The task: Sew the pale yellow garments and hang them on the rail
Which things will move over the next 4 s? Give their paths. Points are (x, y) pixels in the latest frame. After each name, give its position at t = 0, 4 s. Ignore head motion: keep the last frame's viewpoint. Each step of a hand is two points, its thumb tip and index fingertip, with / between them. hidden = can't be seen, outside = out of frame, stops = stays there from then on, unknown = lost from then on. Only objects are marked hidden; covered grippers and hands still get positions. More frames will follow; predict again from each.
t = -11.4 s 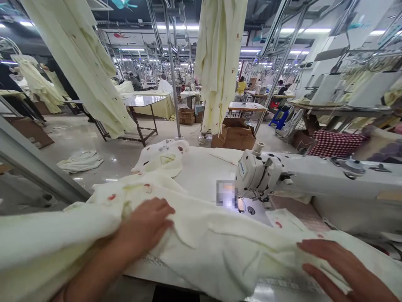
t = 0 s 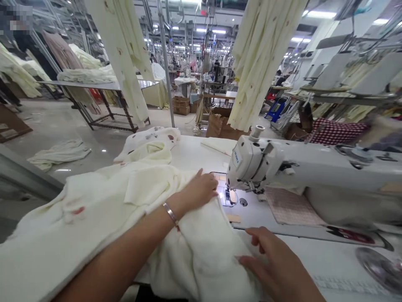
pale yellow printed fleece garment: (129, 214) (144, 208)
left hand: (218, 190)/(215, 190) (234, 213)/(229, 207)

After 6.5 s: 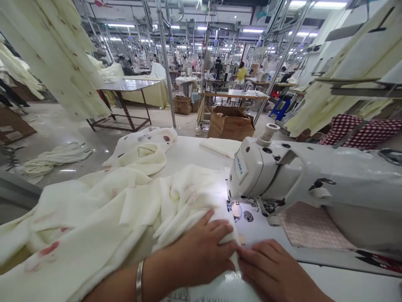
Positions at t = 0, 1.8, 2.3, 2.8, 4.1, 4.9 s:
pale yellow printed fleece garment: (129, 226) (64, 293) (63, 295) (105, 253) (122, 237) (127, 241)
left hand: (237, 268)/(237, 247) outside (208, 284)/(213, 295) (217, 228)/(221, 228) (233, 244)/(233, 219) (235, 246)/(233, 242)

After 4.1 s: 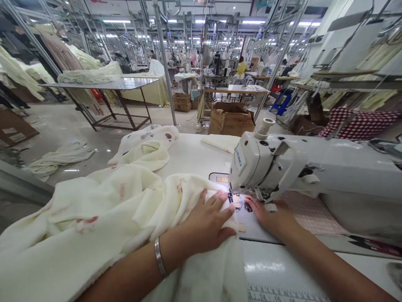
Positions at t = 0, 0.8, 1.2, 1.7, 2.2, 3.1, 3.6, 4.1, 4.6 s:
pale yellow printed fleece garment: (132, 226) (137, 229) (140, 227) (138, 226) (138, 225) (140, 214) (139, 218) (137, 198) (134, 213)
left hand: (234, 231)/(234, 210) (236, 232)/(234, 230) (228, 223)/(236, 217) (233, 232)/(237, 232) (230, 227)/(237, 227) (225, 217)/(230, 213) (223, 201)/(225, 202) (227, 192)/(227, 176) (221, 227)/(224, 226)
right hand: (247, 202)/(248, 200) (247, 298)/(236, 277) (252, 233)/(239, 228) (246, 220)/(241, 222) (245, 222)/(240, 225) (238, 233)/(234, 229) (238, 224)/(237, 213) (253, 206)/(251, 209) (233, 278)/(227, 225)

